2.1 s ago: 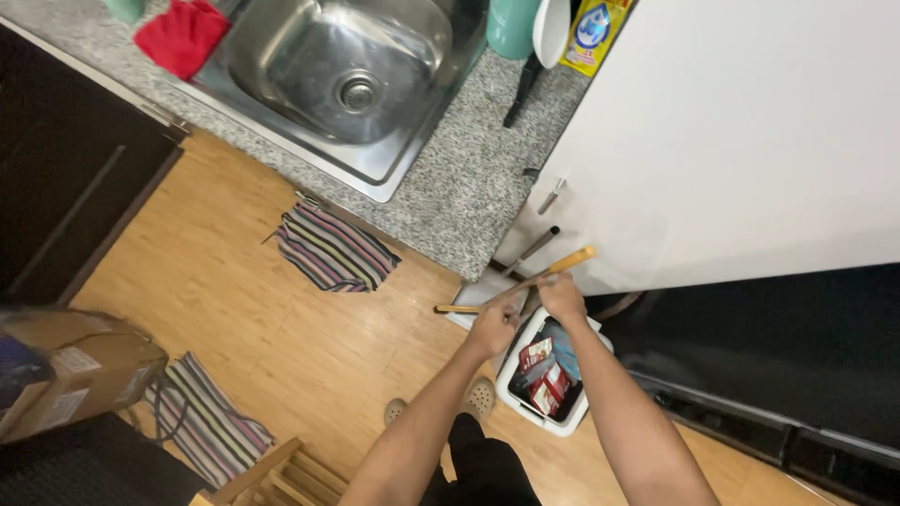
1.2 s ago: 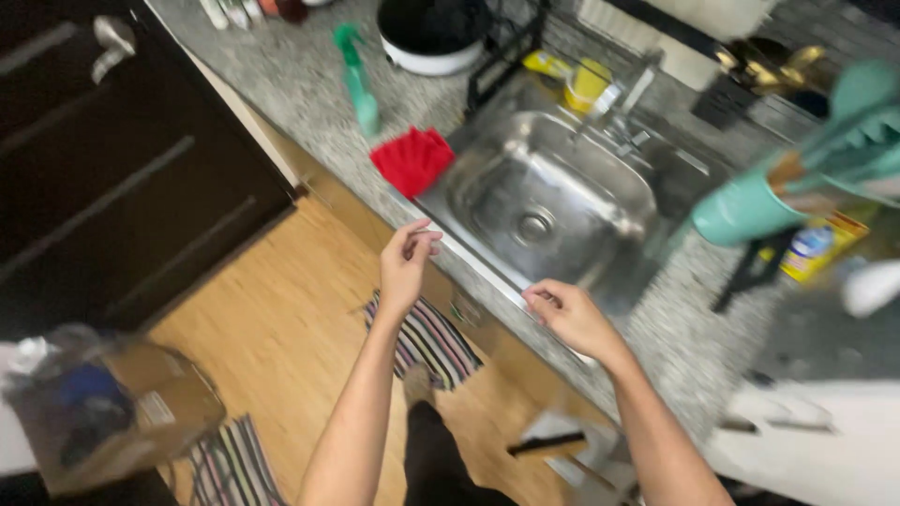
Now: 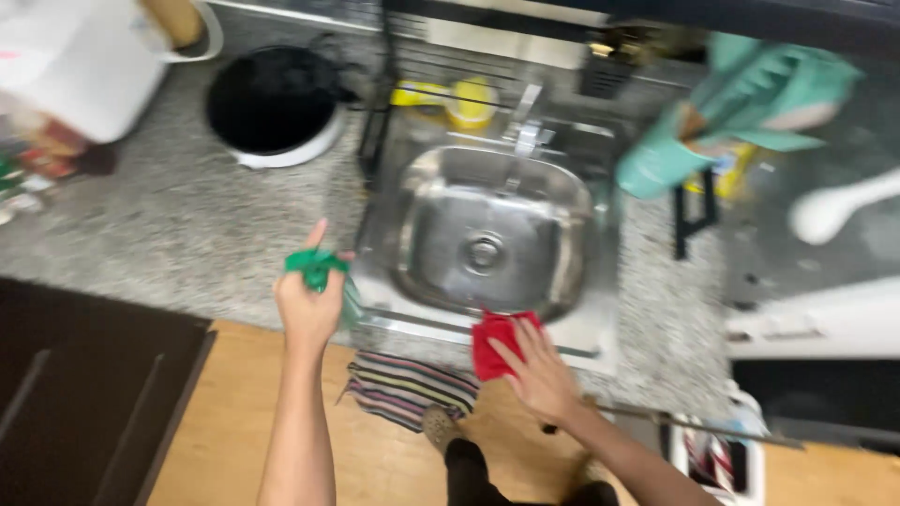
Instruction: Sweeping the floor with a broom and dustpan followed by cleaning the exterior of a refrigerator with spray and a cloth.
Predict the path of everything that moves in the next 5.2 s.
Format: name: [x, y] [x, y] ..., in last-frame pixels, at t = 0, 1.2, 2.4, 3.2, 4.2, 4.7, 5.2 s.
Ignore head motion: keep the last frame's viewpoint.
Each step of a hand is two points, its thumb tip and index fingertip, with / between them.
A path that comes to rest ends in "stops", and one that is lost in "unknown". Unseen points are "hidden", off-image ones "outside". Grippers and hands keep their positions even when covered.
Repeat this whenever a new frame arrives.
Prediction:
green spray bottle: [326, 280] [599, 461] outside outside outside [898, 372] [875, 361]
red cloth: [503, 343] [666, 337] [814, 454] outside outside outside outside
left hand: [340, 263]/[329, 225] [652, 432]/[648, 414] outside outside outside outside outside
right hand: [506, 377]/[495, 336] [658, 362]/[664, 328] [845, 475]/[829, 453] outside outside outside outside

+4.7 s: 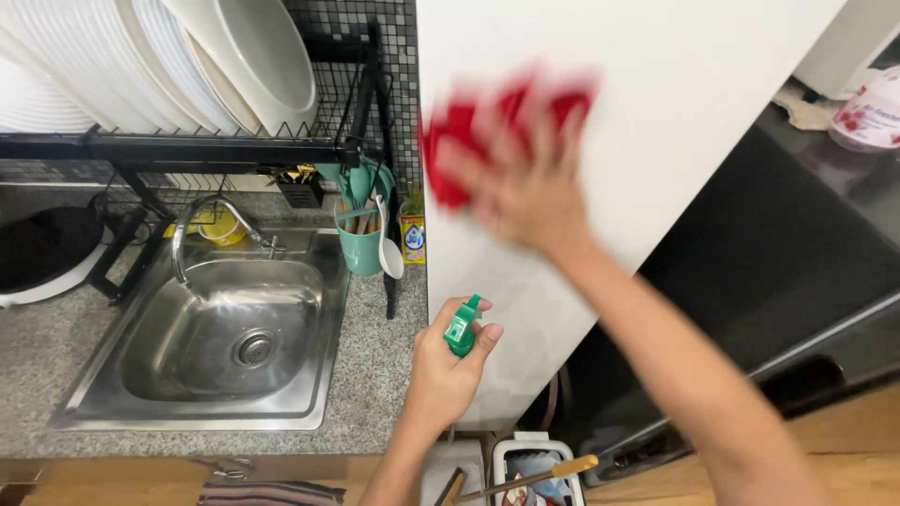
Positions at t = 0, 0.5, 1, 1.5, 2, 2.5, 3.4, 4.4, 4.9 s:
green spray bottle: [461, 332] [452, 327] [446, 341] [478, 329] [484, 354] [521, 331] [584, 211] [382, 381] [470, 381]
red cloth: [503, 134] [618, 85] [516, 342] [568, 109] [570, 295] [670, 140] hidden [477, 330] [649, 229]
left hand: [499, 325]/[485, 308] [491, 324]/[478, 306] [477, 335]/[466, 322] [510, 326]/[499, 315] [511, 349]/[500, 335] [553, 328]/[539, 313] [646, 201]/[606, 174] [410, 367]/[398, 363] [503, 379]/[490, 370]
right hand: [476, 189]/[445, 149] [587, 142]/[585, 83] [537, 361]/[510, 346] [561, 166]/[549, 114] [571, 313]/[554, 297] [656, 151]/[705, 133] unknown

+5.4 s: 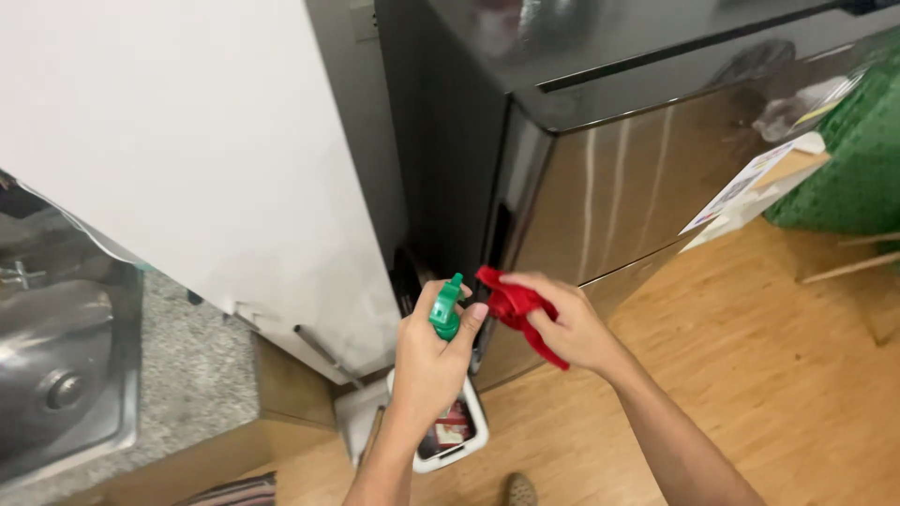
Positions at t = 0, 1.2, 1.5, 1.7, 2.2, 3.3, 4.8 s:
green spray bottle: [446, 313] [617, 293] [560, 307] [547, 319] [582, 309] [625, 342] [696, 227]
red cloth: [517, 309] [782, 107] [553, 235] [689, 182] [567, 289] [770, 75] [653, 89]
left hand: [480, 301]/[464, 292] [655, 296]/[625, 281] [602, 300]/[577, 286] [582, 309]/[560, 300] [619, 296]/[596, 291] [656, 328]/[631, 327] [736, 201]/[691, 199]
right hand: [535, 304]/[509, 272] [807, 111]/[833, 75] [543, 268]/[538, 232] [665, 192]/[711, 167] [571, 292]/[548, 300] [697, 130]/[744, 75] [666, 64]/[646, 24]

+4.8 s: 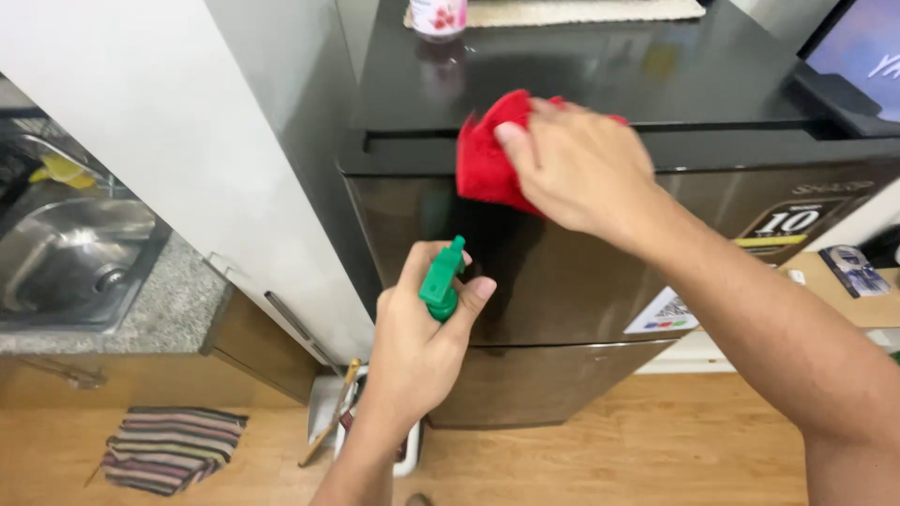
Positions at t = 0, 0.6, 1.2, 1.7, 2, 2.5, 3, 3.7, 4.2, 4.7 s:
green spray bottle: [442, 287] [399, 113] [479, 91] [415, 94] [376, 117] [344, 104] [507, 104] [437, 176] [353, 394] [385, 422]
red cloth: [513, 152] [670, 139] [694, 144] [491, 160] [720, 122] [438, 158] [726, 109] [601, 114] [526, 209] [469, 369]
left hand: [487, 276]/[459, 260] [478, 89]/[458, 82] [524, 111]/[507, 110] [448, 126]/[450, 109] [419, 135]/[417, 124] [409, 87]/[417, 54] [517, 124]/[504, 108] [460, 188]/[442, 158] [385, 399]/[384, 372] [406, 426]/[404, 409]
right hand: [510, 128]/[529, 87] [648, 121]/[654, 103] [672, 109]/[682, 84] [490, 148]/[484, 144] [697, 96]/[700, 95] [406, 132]/[402, 124] [715, 82]/[732, 70] [624, 102]/[614, 130] [473, 249]/[456, 206] [461, 388]/[436, 369]

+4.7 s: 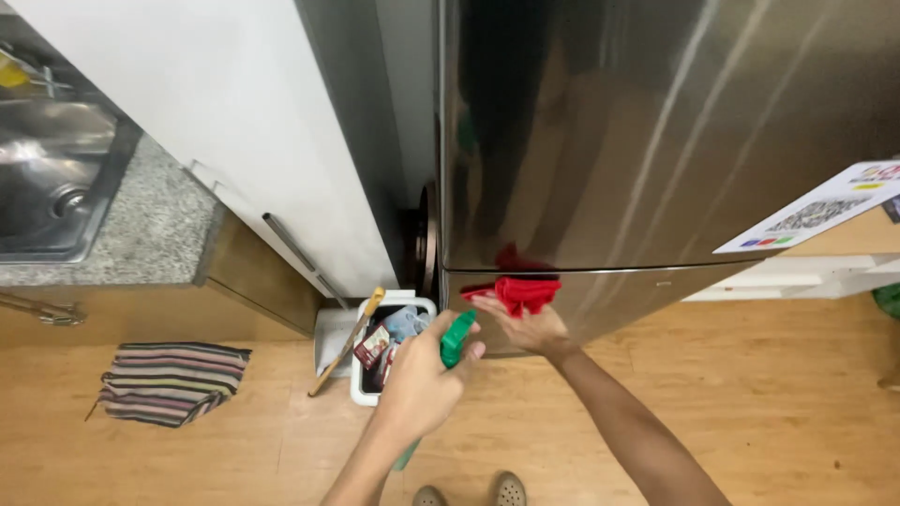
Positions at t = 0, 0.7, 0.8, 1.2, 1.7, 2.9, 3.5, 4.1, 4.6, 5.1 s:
green spray bottle: [451, 349] [523, 336] [539, 342] [546, 318] [493, 307] [471, 308] [483, 320] [507, 328] [495, 338] [478, 355]
red cloth: [516, 294] [606, 288] [538, 301] [555, 325] [681, 291] [505, 292] [577, 295] [676, 297] [535, 319] [592, 323]
left hand: [480, 354]/[473, 334] [536, 341]/[528, 333] [549, 343]/[543, 330] [554, 329]/[547, 313] [514, 319]/[514, 303] [491, 312]/[492, 301] [502, 324]/[502, 309] [523, 330]/[523, 318] [509, 343]/[512, 326] [495, 361]/[495, 344]
right hand: [506, 315]/[480, 294] [618, 291]/[633, 283] [593, 309]/[605, 301] [530, 342]/[534, 331] [683, 307]/[693, 286] [684, 278]/[706, 272] [653, 285]/[667, 274] [697, 292]/[692, 275] [536, 313]/[525, 305] [613, 319]/[602, 295]

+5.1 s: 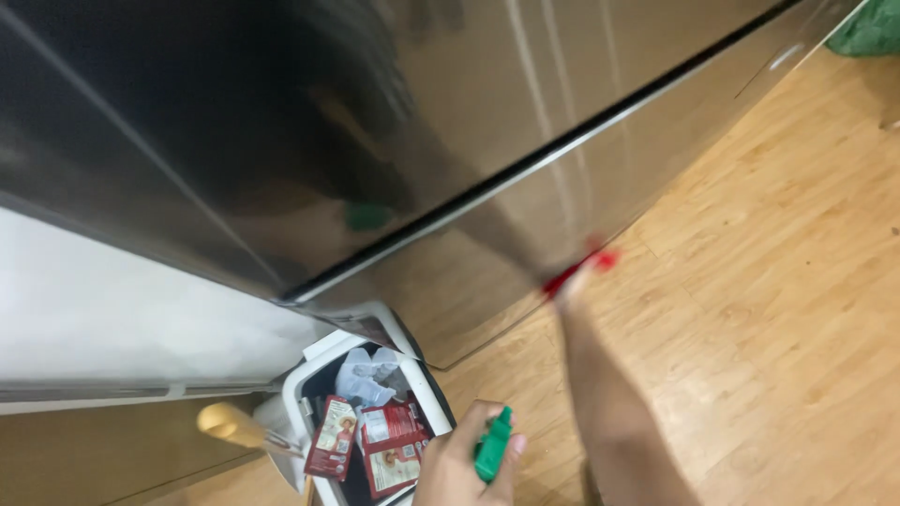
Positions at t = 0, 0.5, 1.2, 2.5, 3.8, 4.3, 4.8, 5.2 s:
green spray bottle: [491, 448] outside hidden hidden hidden hidden hidden hidden
red cloth: [579, 271] [460, 326] hidden [393, 185] hidden [171, 65] [109, 11] [91, 197]
left hand: [516, 441]/[502, 416] outside unknown
right hand: [598, 255]/[569, 234] [483, 291]/[459, 273] unknown

